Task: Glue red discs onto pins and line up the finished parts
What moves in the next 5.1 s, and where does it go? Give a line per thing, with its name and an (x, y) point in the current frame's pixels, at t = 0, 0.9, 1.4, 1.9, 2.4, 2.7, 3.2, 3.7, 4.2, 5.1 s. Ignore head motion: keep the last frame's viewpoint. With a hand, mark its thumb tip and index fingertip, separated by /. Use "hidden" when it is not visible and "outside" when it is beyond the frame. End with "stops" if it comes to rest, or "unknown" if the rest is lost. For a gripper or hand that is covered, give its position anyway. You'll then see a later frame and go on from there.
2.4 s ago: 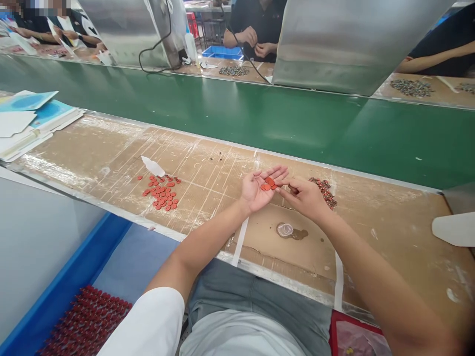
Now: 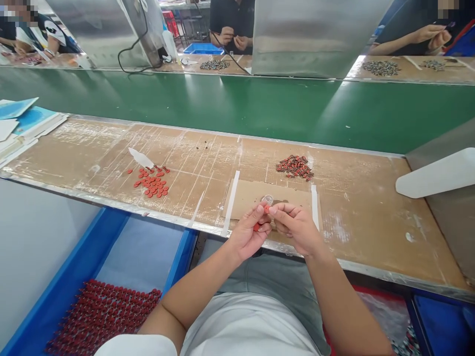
red and black pin: hidden (297, 191) (289, 185) (272, 190) (269, 193) (269, 193) (269, 194) (284, 189) (281, 199) (277, 204)
red disc: (266, 209) (238, 188) (240, 186) (242, 187) (243, 187) (244, 188) (243, 187) (257, 195) (267, 205) (265, 208)
handful of red discs: (257, 226) (237, 204) (238, 200) hidden hidden hidden hidden hidden hidden (251, 217)
left hand: (263, 209)/(264, 205) (236, 189)/(237, 185) (237, 189)/(238, 182) (241, 189)/(240, 183) (243, 190)/(242, 184) (243, 190)/(242, 184) (242, 191)/(241, 184) (255, 197)/(255, 192) (266, 207)/(266, 201) (265, 211)/(264, 203)
right hand: (271, 209)/(271, 216) (298, 188)/(291, 185) (291, 186)/(291, 182) (273, 193)/(274, 187) (272, 197)/(269, 192) (272, 196)/(269, 193) (271, 197)/(269, 193) (286, 189)/(288, 184) (284, 202)/(286, 195) (274, 211)/(281, 201)

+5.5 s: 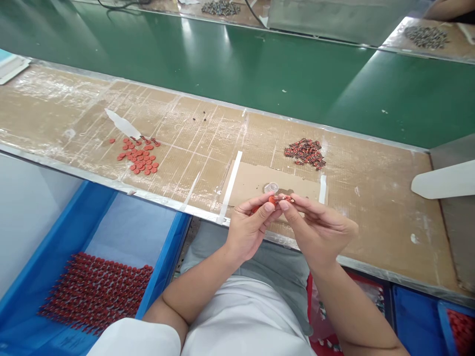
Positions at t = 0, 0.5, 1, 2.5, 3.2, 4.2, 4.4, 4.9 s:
red and black pin: (286, 199) (286, 200) (292, 201) (305, 202) (304, 201) (308, 212) stops
red disc: (272, 200) (274, 200) (280, 201) (293, 203) (293, 205) (298, 217) stops
left hand: (274, 204)/(273, 195) (274, 207)/(271, 196) (280, 210)/(276, 197) (289, 214)/(283, 206) (286, 211)/(282, 203) (291, 221)/(284, 214) (290, 217)/(283, 210) (291, 214)/(288, 209)
right hand: (281, 207)/(294, 195) (280, 209)/(291, 198) (282, 211)/(294, 201) (293, 204)/(302, 199) (293, 204)/(301, 195) (286, 213)/(289, 198) (292, 211)/(293, 196) (296, 211)/(304, 200)

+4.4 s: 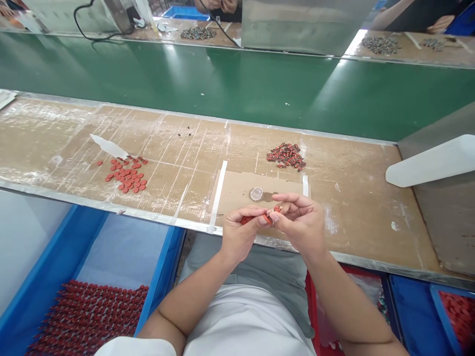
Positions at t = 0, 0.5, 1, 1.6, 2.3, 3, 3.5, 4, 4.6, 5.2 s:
red and black pin: (276, 210) (277, 211) (283, 214) (305, 216) (330, 173) (324, 172) stops
red disc: (269, 216) (268, 216) (274, 219) (297, 221) (323, 173) (319, 175) stops
red disc: hidden hidden hidden hidden hidden hidden (270, 233) (281, 234) (268, 221) (233, 197)
handful of red discs: (246, 220) (249, 219) (254, 220) (261, 225) (269, 229) (267, 227) (259, 227) hidden hidden hidden
left hand: (267, 219)/(261, 214) (268, 217)/(266, 212) (275, 219)/(271, 214) (271, 213)/(277, 211) (266, 212)/(282, 208) (263, 210)/(281, 201) (257, 212)/(274, 204) (277, 228)/(289, 229) (266, 221)/(269, 214) (232, 201)/(232, 192)
right hand: (268, 213)/(270, 199) (272, 213)/(279, 202) (275, 216)/(282, 206) (302, 219)/(315, 204) (324, 173)/(330, 169) (280, 233)/(278, 222) (279, 238)/(280, 229) unknown

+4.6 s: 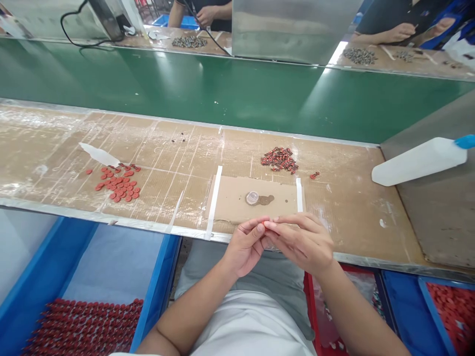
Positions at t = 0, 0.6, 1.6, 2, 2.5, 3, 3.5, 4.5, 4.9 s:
red disc: (265, 225) (230, 203) (232, 203) (232, 203) (232, 202) (231, 202) (245, 205) (254, 215) (254, 215)
red and black pin: hidden (275, 168) (276, 178) (262, 185) (255, 190) (254, 191) (272, 191) (269, 207) (266, 212)
left hand: (263, 225)/(266, 218) (230, 206)/(228, 198) (230, 206)/(231, 198) (232, 207)/(232, 198) (231, 206)/(232, 198) (231, 207)/(230, 198) (244, 207)/(245, 200) (253, 220)/(253, 208) (253, 219)/(254, 208)
right hand: (274, 234)/(273, 227) (276, 169)/(272, 166) (273, 181)/(273, 176) (263, 189)/(263, 183) (257, 194)/(254, 190) (255, 196)/(251, 193) (272, 192)/(275, 186) (266, 214)/(273, 204) (264, 220)/(271, 210)

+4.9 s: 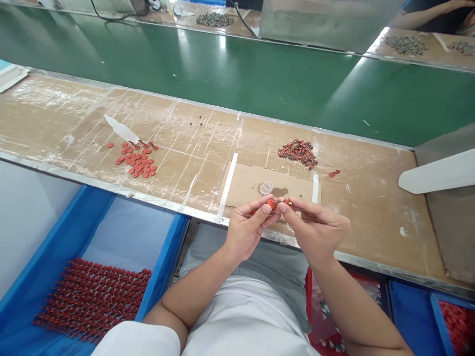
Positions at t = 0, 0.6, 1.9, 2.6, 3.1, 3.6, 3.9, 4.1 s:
left hand: (270, 205)/(271, 196) (270, 206)/(272, 197) (271, 208)/(271, 200) (273, 209)/(272, 200) (275, 210)/(273, 200) (275, 209)/(273, 200) (278, 210)/(276, 200) (279, 209)/(277, 199)

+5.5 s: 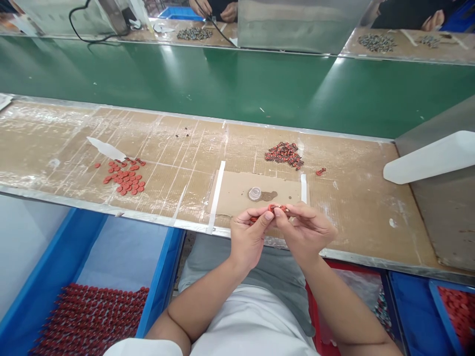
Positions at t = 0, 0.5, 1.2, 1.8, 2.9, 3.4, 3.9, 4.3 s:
red disc: (272, 209) (278, 211) (276, 217) (274, 219) (279, 231) stops
red and black pin: (284, 209) (289, 210) (287, 212) (284, 215) (288, 221) stops
handful of red discs: (253, 219) (253, 222) (254, 226) (253, 222) (253, 229) stops
left hand: (272, 213)/(269, 210) (278, 220)/(276, 213) (276, 224)/(274, 218) (276, 224)/(267, 220) (283, 235)/(273, 228) stops
right hand: (276, 213)/(285, 208) (282, 210)/(291, 209) (280, 217)/(293, 203) (276, 218)/(284, 203) (283, 228)/(286, 217) (284, 225)/(286, 215) (284, 224)/(285, 210) (283, 227)/(288, 206)

